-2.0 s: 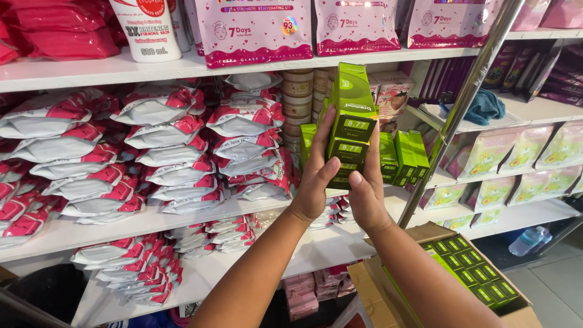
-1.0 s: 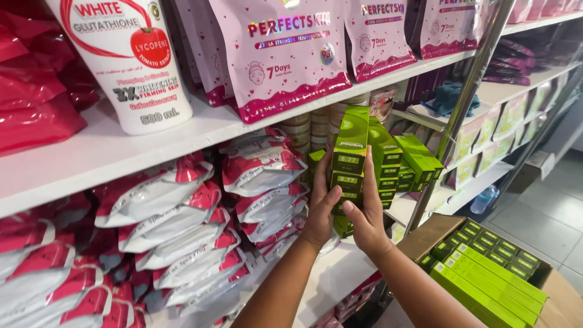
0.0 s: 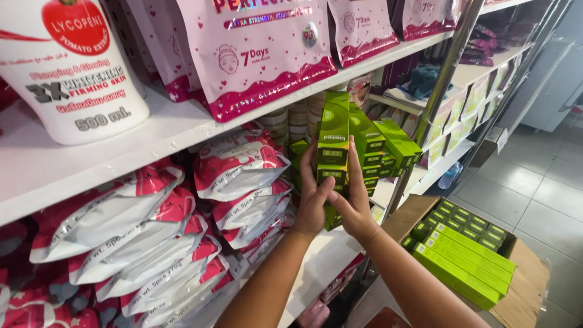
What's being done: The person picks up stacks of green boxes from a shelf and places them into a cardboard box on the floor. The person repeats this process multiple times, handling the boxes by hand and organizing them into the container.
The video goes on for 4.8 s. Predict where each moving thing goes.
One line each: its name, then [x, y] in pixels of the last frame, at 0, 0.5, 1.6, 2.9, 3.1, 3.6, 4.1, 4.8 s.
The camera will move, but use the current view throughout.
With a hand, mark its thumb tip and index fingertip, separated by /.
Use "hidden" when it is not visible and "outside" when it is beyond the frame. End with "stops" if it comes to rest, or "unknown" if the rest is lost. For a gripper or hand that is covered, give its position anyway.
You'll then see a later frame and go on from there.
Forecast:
stack of green boxes labelled 8.77: [333, 146] [332, 140] [335, 141] [342, 137] [342, 136] [341, 128] stops
left hand: [330, 179]/[314, 142] [328, 166]/[315, 137] [322, 149]/[320, 122] [329, 147]/[324, 121] [326, 148]/[309, 117] [335, 158]/[321, 121] [315, 214]/[300, 175] [210, 260]/[144, 206]
right hand: [328, 192]/[351, 141] [327, 183]/[350, 136] [364, 139]/[350, 117] [357, 143]/[357, 125] [354, 144]/[369, 120] [346, 162]/[360, 124] [329, 204]/[343, 161] [256, 226]/[272, 169]

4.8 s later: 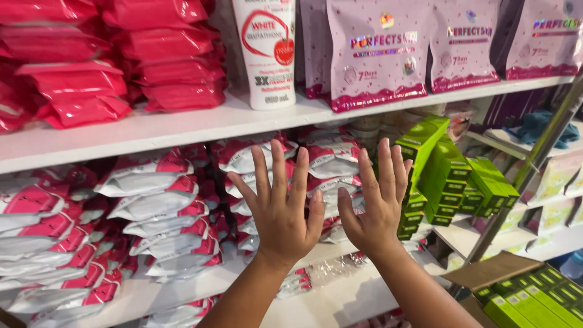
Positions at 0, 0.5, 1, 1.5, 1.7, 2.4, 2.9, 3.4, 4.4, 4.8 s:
left hand: [319, 191]/[303, 151] [302, 130]/[282, 75] [329, 101]/[300, 21] [344, 58]/outside [335, 51]/outside outside outside outside outside outside
right hand: [343, 189]/[362, 152] [314, 137]/[329, 94] [338, 103]/[355, 45] [385, 67]/outside [383, 61]/outside outside outside outside outside outside

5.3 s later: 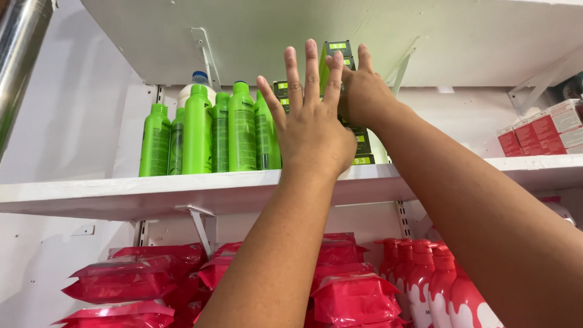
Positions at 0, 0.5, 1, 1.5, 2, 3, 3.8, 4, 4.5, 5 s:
three green boxes labelled 9.3: [336, 66] [338, 62] [343, 56] [344, 58] [350, 52] [362, 45] [454, 83] [485, 96] outside outside
left hand: [326, 134]/[337, 54] [325, 136]/[335, 50] [329, 131]/[329, 48] [332, 130]/[332, 48] [332, 134]/[336, 57] [330, 134]/[323, 59] [340, 142]/[319, 89] [339, 155]/[316, 110] [416, 239]/[370, 188] outside/[554, 298]
right hand: [325, 105]/[328, 61] [333, 106]/[326, 96] [338, 86]/[333, 62] [335, 85]/[333, 39] [335, 70]/[342, 13] [362, 55]/[360, 16] [462, 105]/[478, 57] [497, 119]/[524, 76] outside outside

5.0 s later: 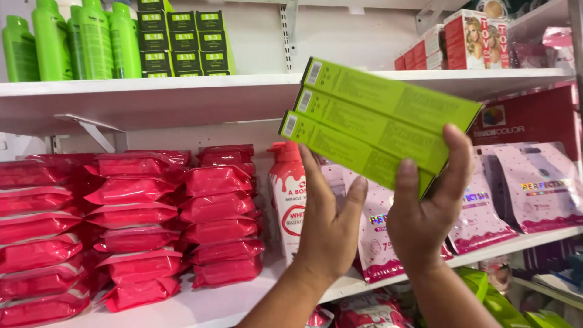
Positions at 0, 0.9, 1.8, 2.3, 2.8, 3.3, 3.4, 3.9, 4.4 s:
three green boxes labelled 9.3: [378, 126] [385, 223] [374, 266] [383, 305] outside outside outside outside outside
left hand: [362, 180]/[302, 142] [372, 193]/[383, 196] [339, 235]/[378, 233] [346, 273]/[401, 276] [482, 318]/[540, 309] outside outside outside outside
right hand: [409, 164]/[446, 136] [411, 282]/[417, 291] [427, 285]/[414, 248] outside/[437, 280] outside outside outside outside outside

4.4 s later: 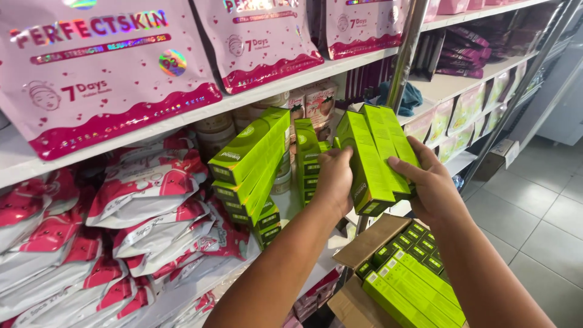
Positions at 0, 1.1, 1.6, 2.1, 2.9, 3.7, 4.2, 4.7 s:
three green boxes labelled 9.3: [376, 159] [363, 152] [362, 154] [362, 155] [367, 152] [357, 153] stops
left hand: [347, 146]/[342, 150] [350, 153]/[341, 150] [356, 158]/[339, 152] [367, 169]/[343, 155] [384, 185]/[370, 150] [374, 178]/[370, 151] [381, 192]/[376, 164] [350, 197]/[350, 163]
right hand: [395, 159]/[402, 138] [380, 152]/[386, 135] [374, 155]/[384, 142] [374, 157]/[380, 144] [379, 160]/[382, 149] [385, 169]/[396, 146] [382, 195]/[388, 163] [354, 200]/[363, 161]

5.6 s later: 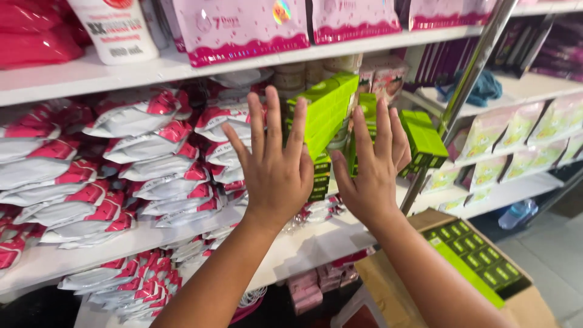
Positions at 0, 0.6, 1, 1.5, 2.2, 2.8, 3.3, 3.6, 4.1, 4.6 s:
left hand: [303, 149]/[299, 100] [253, 183]/[214, 110] [117, 86]/outside outside outside outside unknown
right hand: [336, 154]/[357, 111] [307, 174]/[341, 109] [180, 103]/[185, 8] outside outside outside outside outside outside outside

